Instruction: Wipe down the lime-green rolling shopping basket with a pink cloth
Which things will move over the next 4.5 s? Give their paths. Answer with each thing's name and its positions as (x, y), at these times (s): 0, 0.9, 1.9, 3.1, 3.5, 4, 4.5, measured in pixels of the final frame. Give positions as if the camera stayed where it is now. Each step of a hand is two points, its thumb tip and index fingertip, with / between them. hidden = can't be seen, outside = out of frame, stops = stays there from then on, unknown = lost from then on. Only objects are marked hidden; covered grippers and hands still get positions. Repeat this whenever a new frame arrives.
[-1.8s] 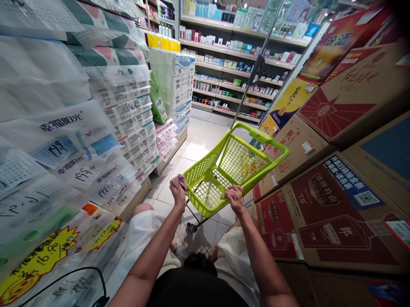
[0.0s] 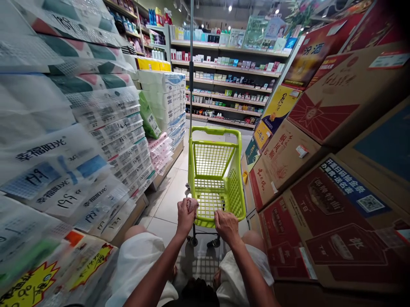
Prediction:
pink cloth: (191, 204) (193, 196) hidden (186, 182) (189, 185) (172, 157) (185, 182)
left hand: (194, 205)/(191, 201) (198, 198)/(193, 192) unknown
right hand: (217, 211)/(217, 218) (224, 216)/(225, 224) (227, 221)/(229, 229) (205, 229)/(207, 238) (216, 225)/(215, 235) (218, 221)/(219, 230) (218, 219)/(220, 229)

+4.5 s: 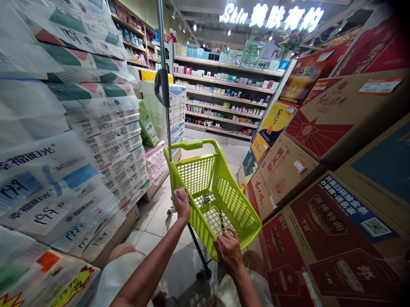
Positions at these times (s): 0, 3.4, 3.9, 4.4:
pink cloth: (181, 194) (186, 204) (177, 195) (166, 167)
left hand: (183, 190)/(180, 190) (183, 195)/(182, 199) (177, 189)/(174, 192) (166, 163)/(166, 163)
right hand: (215, 238)/(217, 249) (203, 212)/(197, 207) (195, 216)/(194, 204) (192, 218)/(193, 203)

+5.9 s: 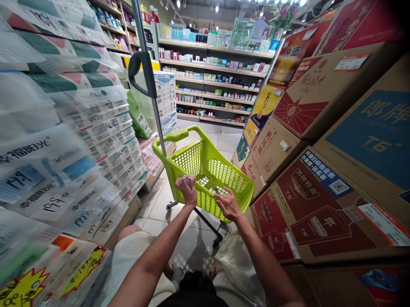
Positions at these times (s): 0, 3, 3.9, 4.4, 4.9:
pink cloth: (187, 181) hidden (227, 190) (173, 168) (215, 193)
right hand: (218, 200)/(211, 195) (202, 188)/(194, 184) (249, 192)/(237, 189) (239, 192)/(227, 194) (235, 197)/(222, 196)

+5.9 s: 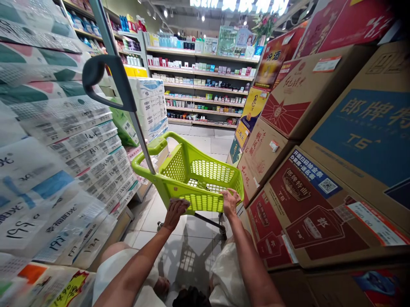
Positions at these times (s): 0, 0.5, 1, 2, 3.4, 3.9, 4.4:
pink cloth: (182, 203) (178, 197) (194, 190) (202, 199) (218, 199) (157, 179) (159, 192)
left hand: (179, 208)/(185, 204) (177, 203)/(181, 199) (194, 196)/(198, 195) (204, 207)/(207, 200) (218, 206)/(222, 205) (163, 181)/(166, 178) (164, 192)/(164, 190)
right hand: (226, 192)/(218, 196) (225, 193)/(217, 196) (232, 191)/(214, 195) (232, 188)/(214, 189) (246, 188)/(226, 186) (215, 183)/(207, 189) (218, 190)/(212, 195)

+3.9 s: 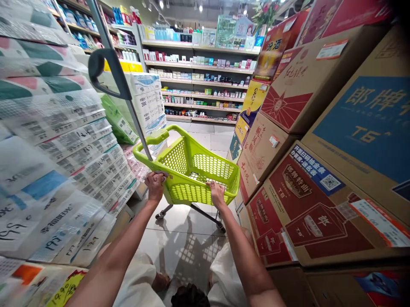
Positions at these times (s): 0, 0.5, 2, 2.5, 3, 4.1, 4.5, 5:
lime-green shopping cart: (189, 171) (190, 175) (191, 181) (188, 180) (183, 177) (179, 183) (180, 178) (182, 173)
pink cloth: (154, 177) (156, 190) (164, 197) (148, 205) (147, 202) (168, 204) (178, 204) (166, 195)
left hand: (160, 179)/(163, 176) (161, 191)/(161, 189) (171, 201)/(173, 198) (151, 205)/(145, 201) (147, 197)/(145, 193) (167, 206)/(162, 198) (173, 206)/(174, 197) (168, 197)/(158, 188)
right hand: (213, 181)/(205, 187) (216, 188)/(210, 193) (202, 185)/(198, 188) (189, 185)/(186, 195) (192, 183)/(190, 193) (203, 188)/(204, 185) (204, 192)/(210, 182) (188, 192)/(188, 201)

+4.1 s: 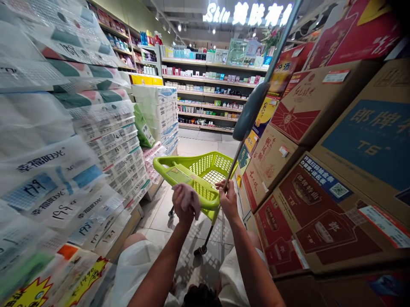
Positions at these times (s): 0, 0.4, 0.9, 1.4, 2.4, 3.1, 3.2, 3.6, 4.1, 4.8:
lime-green shopping cart: (199, 181) (200, 176) (201, 173) (206, 176) (214, 180) (204, 183) (202, 180) stops
pink cloth: (189, 199) (198, 199) (186, 191) (181, 178) (204, 182) (190, 199) (188, 196) (187, 203) (190, 203) (171, 208)
left hand: (189, 200)/(184, 193) (194, 201)/(194, 193) (188, 193)/(179, 184) (181, 178)/(181, 172) (213, 175)/(214, 178) (184, 183)/(189, 180) (182, 187)/(189, 183) (182, 209)/(187, 199) (200, 208)/(193, 200) (178, 203)/(181, 200)
right hand: (220, 187)/(220, 185) (221, 191)/(226, 182) (208, 189)/(207, 197) (227, 192)/(224, 200) (239, 193)/(235, 200) (221, 189)/(220, 189) (222, 187)/(221, 187) (229, 184)/(225, 184) (235, 183)/(229, 183) (214, 190)/(208, 182)

